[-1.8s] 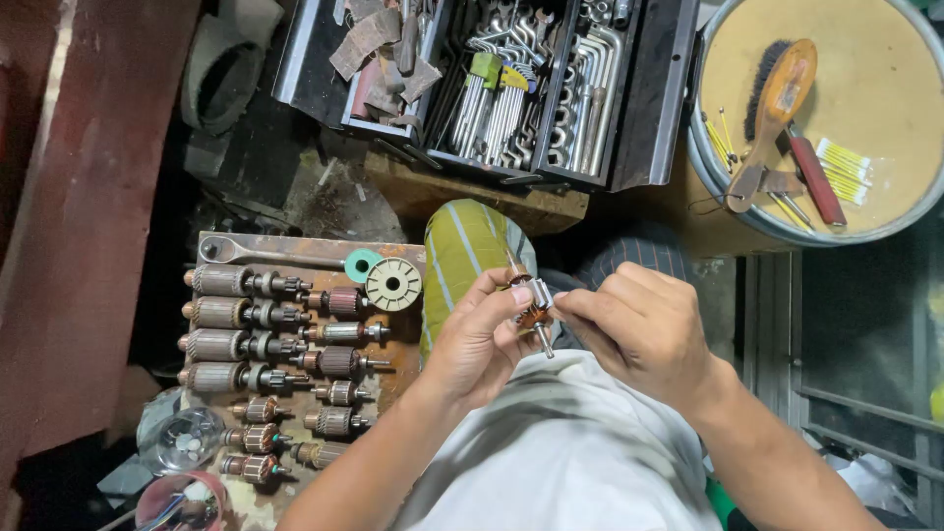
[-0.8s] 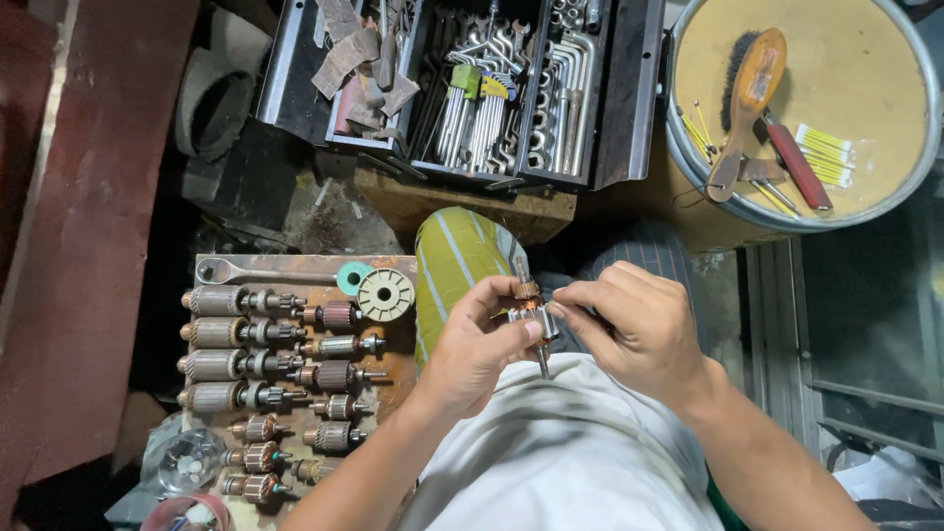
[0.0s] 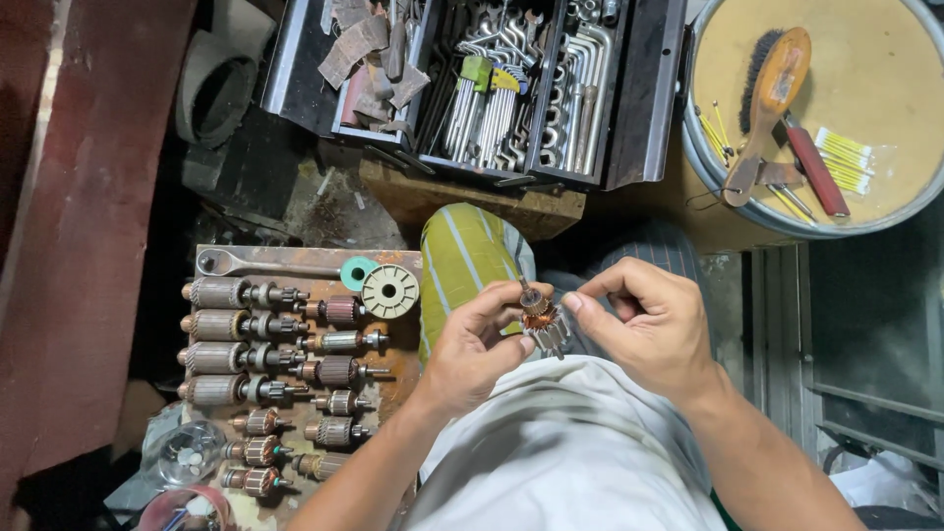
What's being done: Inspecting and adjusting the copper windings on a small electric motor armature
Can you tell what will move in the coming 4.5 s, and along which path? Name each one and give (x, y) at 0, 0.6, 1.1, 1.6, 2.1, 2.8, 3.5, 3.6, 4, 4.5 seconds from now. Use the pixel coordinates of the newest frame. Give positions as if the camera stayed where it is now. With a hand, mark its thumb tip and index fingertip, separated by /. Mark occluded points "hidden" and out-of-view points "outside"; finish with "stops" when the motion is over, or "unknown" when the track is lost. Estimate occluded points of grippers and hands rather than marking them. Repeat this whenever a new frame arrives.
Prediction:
small copper-wound motor armature: (544, 323) (549, 330) (531, 317) (519, 299) (518, 289) (512, 296) (531, 281) (532, 286) (532, 294) (533, 299)
left hand: (534, 344)/(538, 288) (539, 354)/(550, 302) (510, 336)/(529, 281) (497, 314)/(523, 263) (495, 304)/(520, 256) (497, 310)/(511, 276) (518, 279)/(522, 261) (522, 283)/(525, 269) (532, 288)/(527, 271) (537, 300)/(528, 276)
right hand: (574, 297)/(581, 298) (577, 307)/(586, 309) (573, 316)/(566, 316) (569, 318)/(557, 315) (560, 318)/(548, 315) (561, 339)/(548, 325) (569, 309)/(552, 309) (565, 304)/(555, 303) (561, 291)/(557, 296) (559, 286)/(554, 290)

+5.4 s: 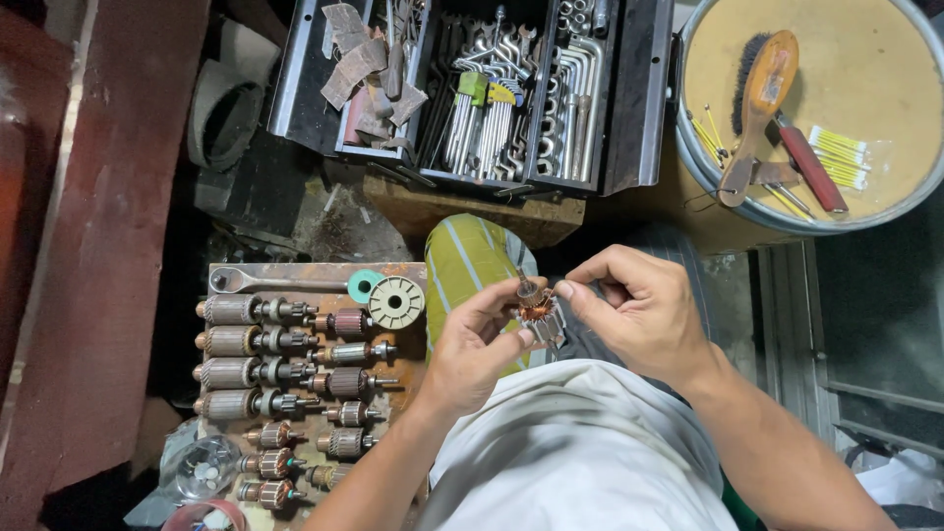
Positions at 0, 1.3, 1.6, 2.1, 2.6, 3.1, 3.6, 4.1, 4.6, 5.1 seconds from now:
small copper-wound motor armature: (540, 316) (516, 294) (517, 291) (519, 296) (523, 305) (523, 306) (526, 313) (529, 318) stops
left hand: (541, 339)/(539, 284) (497, 313)/(520, 260) (498, 307)/(523, 261) (510, 297)/(506, 277) (524, 300)/(515, 282) (526, 303)/(516, 284) (536, 315)/(520, 288) (538, 336)/(526, 289) (529, 344)/(533, 292) (521, 347)/(528, 296)
right hand: (566, 285)/(570, 287) (564, 307)/(552, 305) (563, 312)/(549, 309) (553, 307)/(543, 313) (550, 295)/(551, 300) (551, 292)/(553, 297) (548, 286)/(550, 291) (549, 286)/(553, 288) (559, 289)/(567, 293) (559, 300)/(565, 303)

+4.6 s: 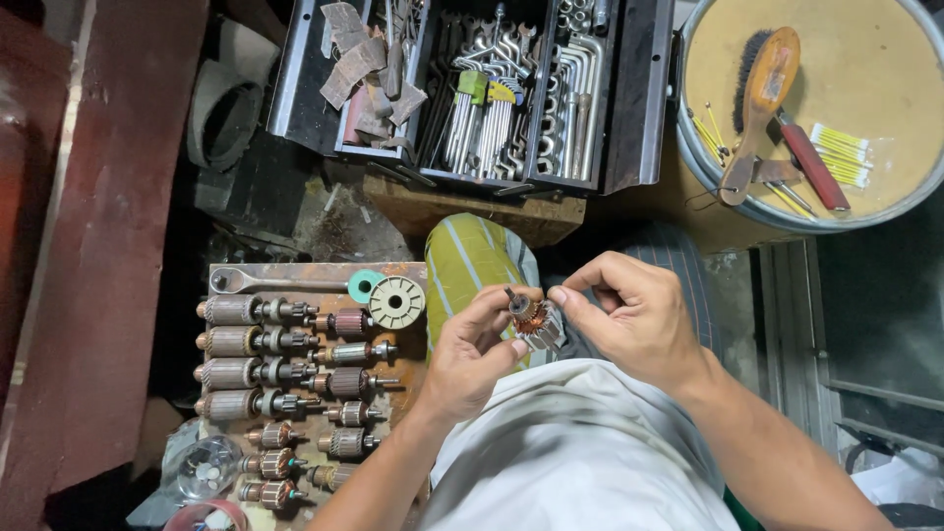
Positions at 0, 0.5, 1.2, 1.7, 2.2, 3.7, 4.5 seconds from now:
small copper-wound motor armature: (535, 320) (531, 323) (510, 296) (514, 294) (518, 310) (524, 319) (534, 321)
left hand: (529, 344)/(533, 292) (521, 346)/(527, 296) (493, 311)/(514, 264) (492, 300)/(510, 267) (516, 302)/(508, 289) (534, 321)/(517, 297) (531, 346)/(530, 292)
right hand: (559, 288)/(566, 293) (559, 299)/(565, 302) (561, 313)/(544, 311) (559, 314)/(545, 319) (547, 305)/(544, 309) (542, 289)/(545, 291) (555, 293)/(563, 297)

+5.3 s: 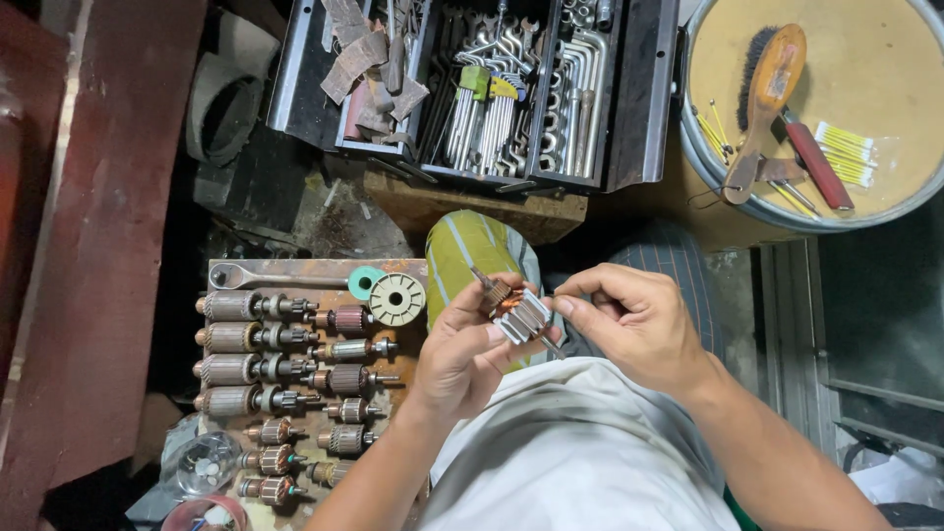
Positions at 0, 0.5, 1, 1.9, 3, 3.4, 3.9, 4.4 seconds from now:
small copper-wound motor armature: (521, 316) (511, 294) (513, 290) (521, 312) (534, 318) (532, 323) (507, 302) (501, 290)
left hand: (507, 333)/(515, 278) (492, 311)/(515, 265) (492, 297)/(508, 270) (524, 307)/(515, 292) (528, 343)/(528, 290) (526, 348)/(528, 298) (490, 318)/(507, 269) (483, 305)/(503, 261)
right hand: (559, 300)/(559, 304) (560, 315)/(546, 314) (557, 314)/(546, 315) (547, 296)/(547, 297) (552, 292)/(560, 296) (555, 294)/(563, 302) (562, 301)/(551, 305) (555, 322)/(541, 324)

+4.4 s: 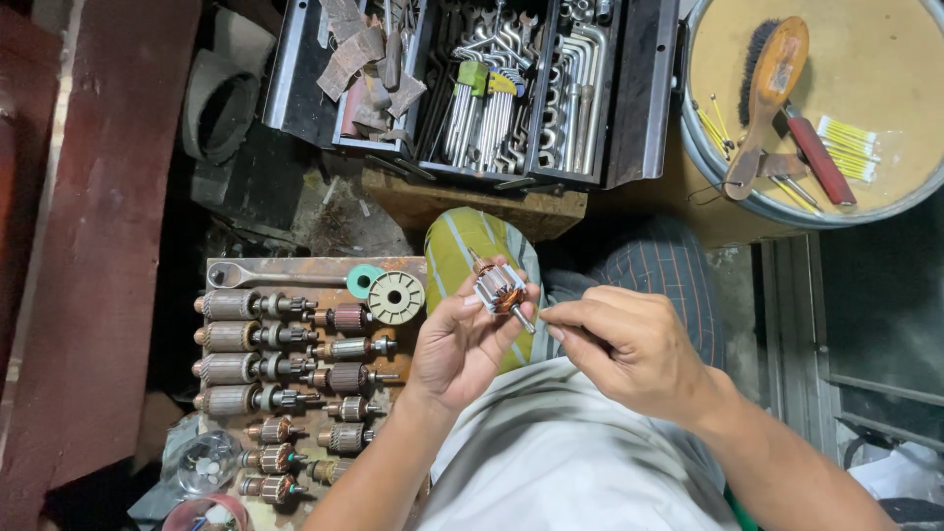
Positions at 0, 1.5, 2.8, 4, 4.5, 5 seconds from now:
small copper-wound motor armature: (500, 289) (522, 313) (531, 323) (512, 293) (518, 311) (520, 314)
left hand: (482, 304)/(502, 259) (521, 314)/(513, 292) (528, 348)/(529, 300) (491, 299)/(508, 266) (516, 303)/(507, 292) (525, 308)/(512, 295)
right hand: (554, 321)/(540, 323) (544, 295)/(542, 297) (556, 298)/(562, 301) (556, 315)/(542, 318) (548, 303)/(545, 309) (546, 294)/(547, 301)

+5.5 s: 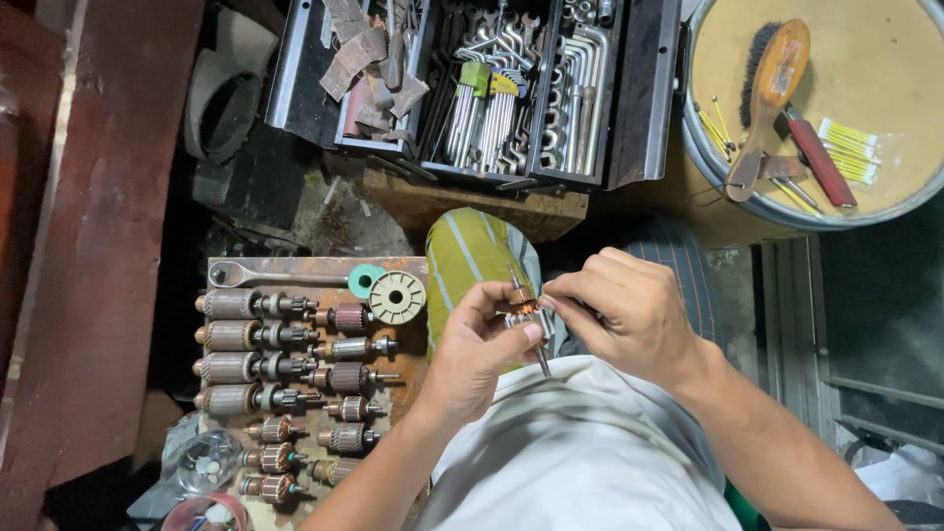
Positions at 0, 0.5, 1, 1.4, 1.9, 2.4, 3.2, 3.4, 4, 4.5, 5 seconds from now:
small copper-wound motor armature: (528, 319) (536, 319) (533, 323) (514, 307) (510, 293) (516, 307) (521, 312) (521, 314) (524, 317) (532, 319) (533, 324)
left hand: (539, 329)/(522, 296) (534, 342)/(531, 289) (524, 347)/(529, 298) (496, 323)/(509, 271) (493, 309)/(511, 263) (507, 302)/(503, 286) (526, 310)/(513, 293) (524, 313)/(513, 293) (532, 328)/(517, 294) (538, 340)/(527, 290) (531, 347)/(531, 298)
right hand: (547, 291)/(550, 296) (558, 288)/(563, 293) (561, 295)/(566, 300) (562, 305)/(554, 309) (563, 319)/(551, 319) (549, 324)/(537, 324) (547, 297)/(545, 303) (545, 296)/(544, 302) (546, 295)/(544, 300) (551, 291)/(559, 299) (559, 291)/(568, 298)

